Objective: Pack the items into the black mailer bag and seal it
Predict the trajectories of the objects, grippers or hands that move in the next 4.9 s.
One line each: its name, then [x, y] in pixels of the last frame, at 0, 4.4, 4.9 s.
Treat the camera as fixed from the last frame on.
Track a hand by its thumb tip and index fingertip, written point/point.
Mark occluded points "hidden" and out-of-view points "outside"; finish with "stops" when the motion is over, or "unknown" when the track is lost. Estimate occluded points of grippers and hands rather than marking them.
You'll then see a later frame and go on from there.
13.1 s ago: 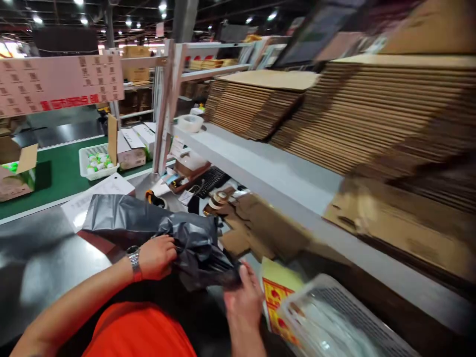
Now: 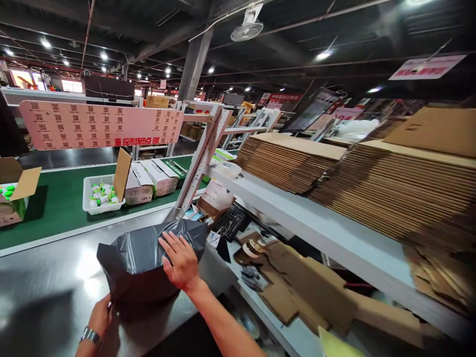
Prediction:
black plastic mailer bag: [147, 260] [149, 303] [144, 298]
left hand: [116, 305]/[120, 298] outside outside
right hand: [164, 257]/[158, 240] [222, 338]/[220, 338] outside

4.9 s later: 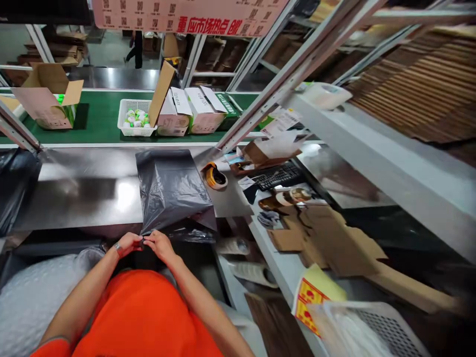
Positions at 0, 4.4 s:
left hand: [146, 238]/[143, 242] [143, 224]/[151, 219]
right hand: [143, 241]/[141, 239] [222, 203]/[224, 208]

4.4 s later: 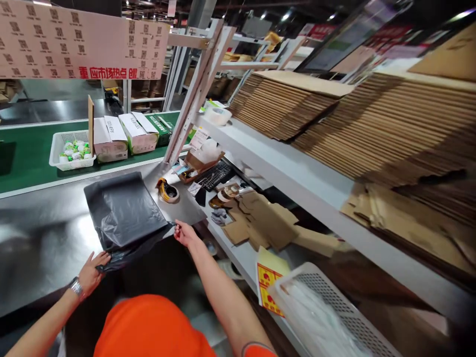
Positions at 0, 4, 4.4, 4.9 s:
black plastic mailer bag: [126, 216] [123, 206] [129, 211] [130, 211]
left hand: [102, 269]/[112, 259] [110, 206]/[112, 210] [119, 208]/[119, 203] [102, 230]/[82, 196]
right hand: [174, 219]/[177, 225] [138, 209]/[142, 180] [138, 204]/[140, 209] [138, 204]/[141, 208]

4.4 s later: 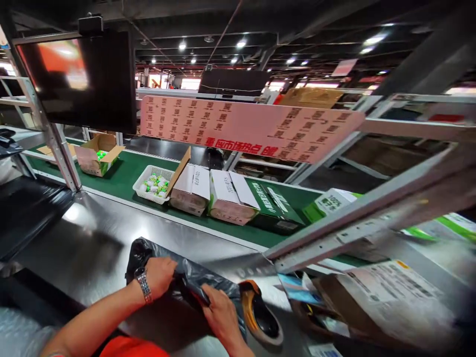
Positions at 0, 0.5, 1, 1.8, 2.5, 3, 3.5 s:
orange tape dispenser with tape roll: [260, 314] [260, 314] [260, 314] [260, 314] [254, 304] [261, 288] [168, 242]
left hand: [173, 277]/[176, 269] [145, 286]/[146, 232] [150, 262]/[160, 256] [156, 268]/[157, 260] [156, 265]/[162, 242] [111, 235]/[106, 221] [142, 221]/[148, 230]
right hand: [197, 291]/[198, 299] [199, 292]/[200, 300] [193, 282]/[193, 281] [184, 276]/[181, 270] [263, 297]/[265, 294] [261, 278]/[256, 272] [173, 240]/[168, 234]

